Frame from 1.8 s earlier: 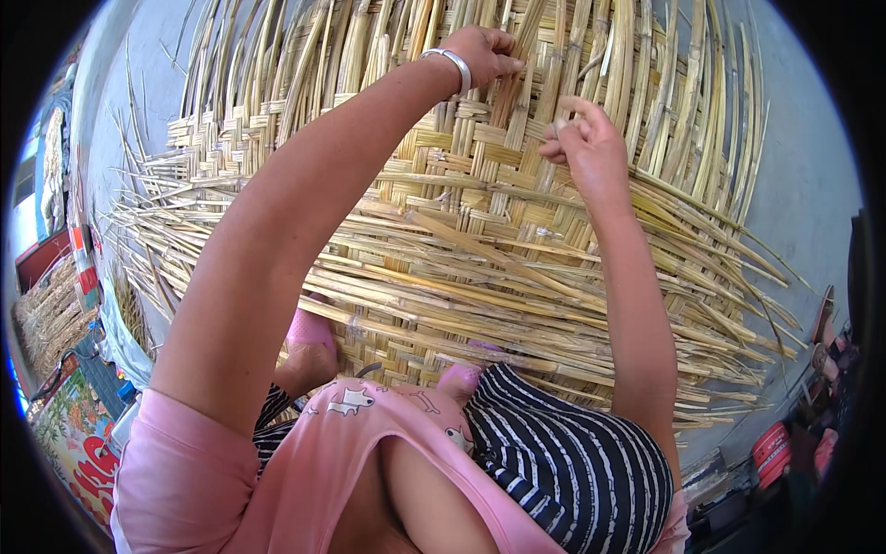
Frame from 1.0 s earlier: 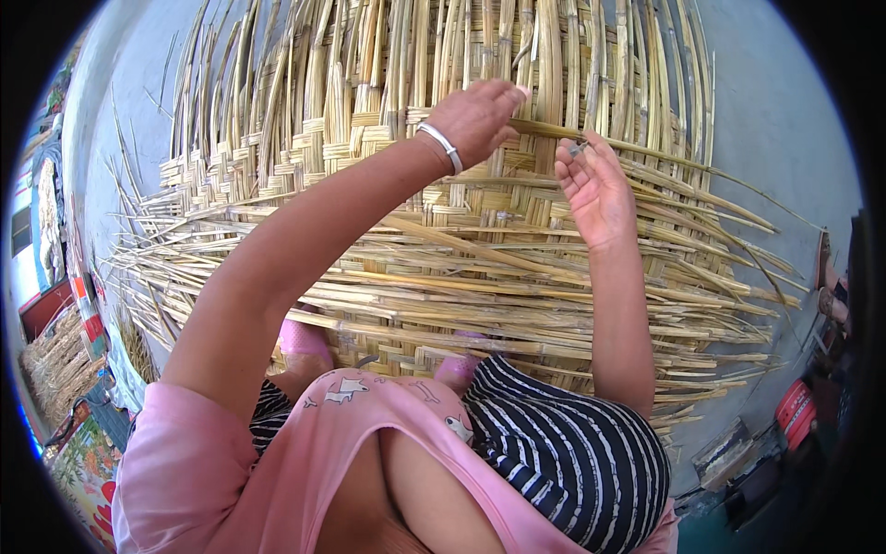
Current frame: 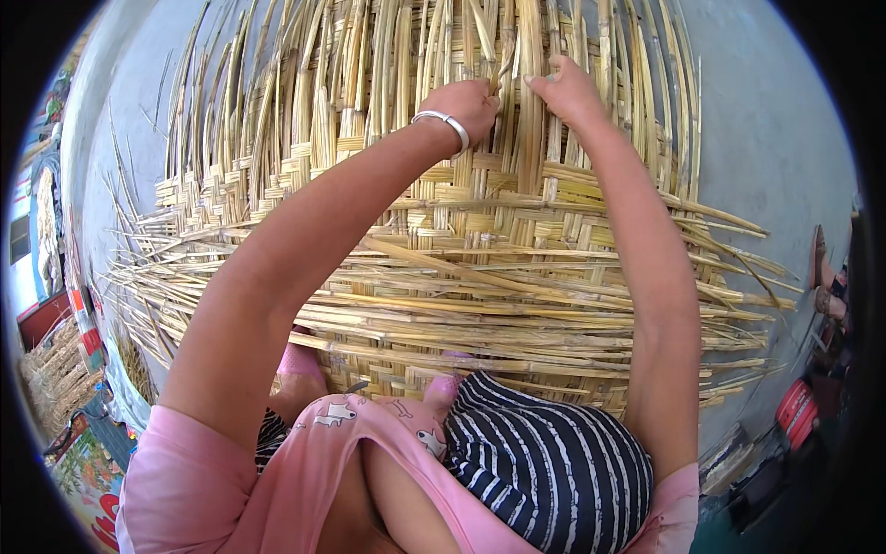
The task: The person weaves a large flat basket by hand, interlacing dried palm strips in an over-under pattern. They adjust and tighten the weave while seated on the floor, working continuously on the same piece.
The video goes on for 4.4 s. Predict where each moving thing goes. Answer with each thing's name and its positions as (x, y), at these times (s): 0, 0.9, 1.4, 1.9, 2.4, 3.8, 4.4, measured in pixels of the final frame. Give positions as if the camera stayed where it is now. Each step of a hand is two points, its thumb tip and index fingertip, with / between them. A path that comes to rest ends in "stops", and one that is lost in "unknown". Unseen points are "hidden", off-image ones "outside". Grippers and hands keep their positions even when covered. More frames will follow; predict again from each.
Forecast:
long yellow-green palm strip: (480, 28) (492, 35) (493, 44) (634, 56) (639, 184) (646, 160) (635, 187)
wide band of palm strips: (530, 66) (571, 74) (548, 77) (554, 75) (523, 99) stops
left hand: (498, 98)/(480, 100) (499, 62)/(496, 65) (480, 58)/(504, 67) (542, 126)/(549, 126) (472, 171)/(462, 125) (483, 185)/(470, 137) (477, 185)/(473, 148)
right hand: (528, 78)/(555, 60) (558, 84)/(554, 82) (539, 68)/(539, 71) (564, 41)/(550, 41) (741, 227)/(736, 225) (542, 133)/(568, 141) (534, 160)/(549, 163)

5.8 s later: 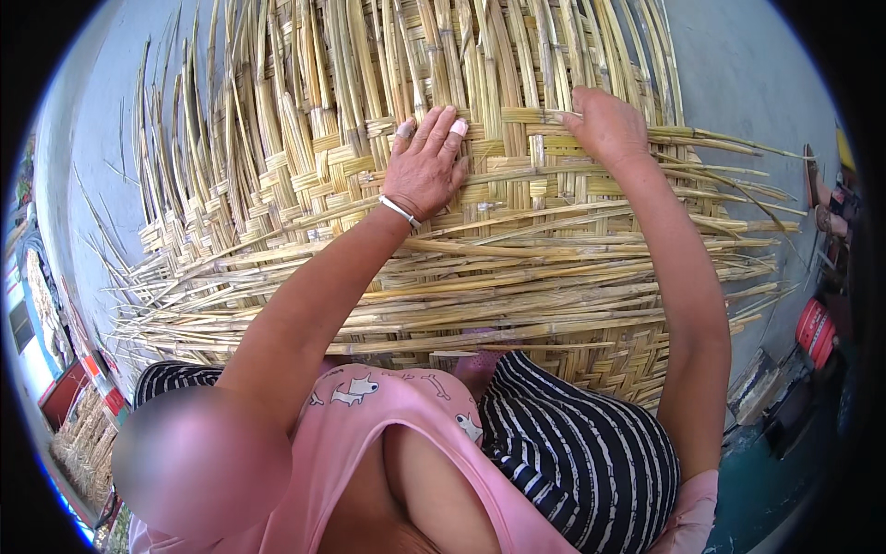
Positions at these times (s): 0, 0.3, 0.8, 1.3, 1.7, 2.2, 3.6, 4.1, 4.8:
long yellow-green palm strip: (653, 132) (606, 125) (654, 129) (615, 127) (632, 120) stops
thin pale palm strip: (471, 179) (471, 179) (471, 179) (471, 179) (471, 179) (471, 179) (407, 225) (416, 225) (472, 205)
left hand: (462, 159)/(460, 122) (458, 159)/(458, 123) (453, 161)/(458, 120) (442, 95)/(446, 68) (435, 48)/(422, 45) (445, 54)/(432, 41) (271, 246)/(266, 253) (270, 245)/(265, 252) (268, 237)/(263, 235)
right hand: (560, 117)/(585, 109) (592, 120)/(615, 104) (699, 140)/(714, 132) (498, 165)/(486, 137) (486, 177)/(479, 134) (477, 181)/(463, 132) (458, 226)/(475, 221) (476, 203)/(497, 205) (650, 115)/(648, 119)

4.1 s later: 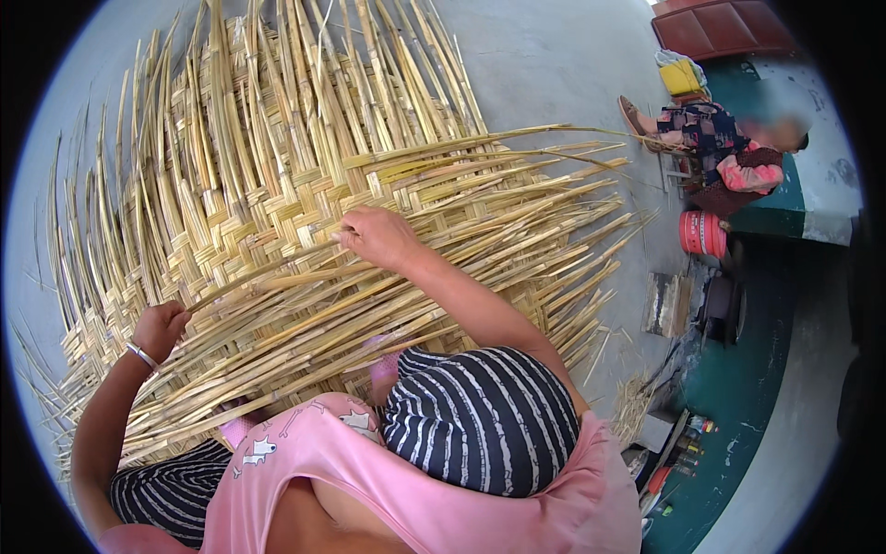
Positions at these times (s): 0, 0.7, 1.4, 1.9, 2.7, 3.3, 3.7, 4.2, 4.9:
thin pale palm strip: (298, 258) (340, 241) (307, 231) (215, 289) (215, 289) (215, 289) (215, 289) (215, 289) hidden
golden-tan palm strip: (353, 270) (353, 270) (353, 270) (353, 270) (353, 270) (353, 270) (353, 270) (320, 275) (305, 255)
left hand: (185, 315)/(181, 325) (180, 315)/(176, 314) (185, 291)/(181, 295) (213, 317)/(205, 311) (209, 357)/(207, 357) (202, 343)/(200, 336) (235, 317)/(234, 283) (234, 300)/(233, 302) (188, 302)/(189, 278)
right hand: (338, 233)/(355, 232) (453, 127)/(453, 131) (429, 160)/(428, 160) (367, 278)/(352, 263) (363, 273)/(366, 263) (364, 276)/(355, 260) (338, 328)/(332, 317) (329, 330)/(311, 326) (364, 355)/(349, 338)

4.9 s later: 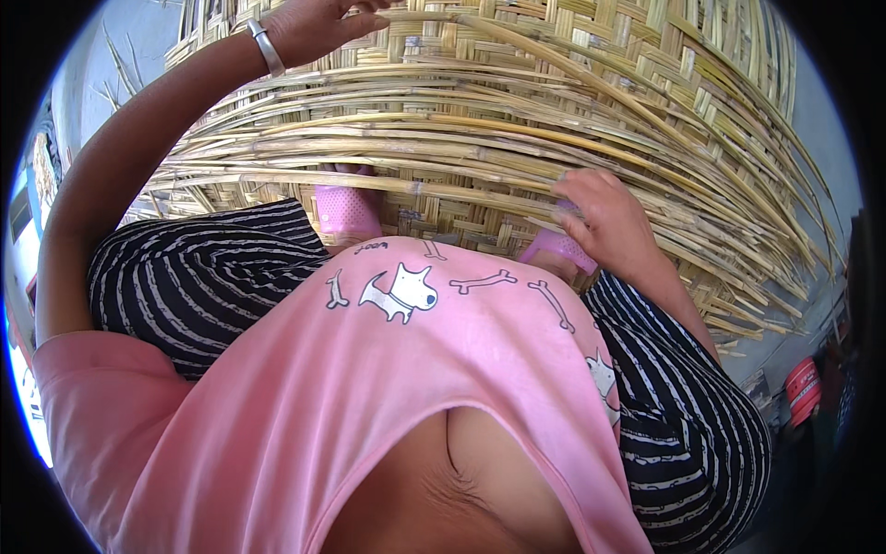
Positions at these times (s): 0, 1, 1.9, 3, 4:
bundle of loose palm strips: (519, 150) (460, 138) (579, 105) (674, 79) (697, 90)
left hand: (378, 20)/outside (295, 120)/(290, 124) (444, 79)/(409, 83) (532, 37)/(485, 45) (547, 59)/(510, 50)
right hand: (564, 221)/(563, 190) (583, 182)/(583, 166) (591, 158)/(596, 132) (721, 88)/(702, 68) (675, 63)/(659, 51)

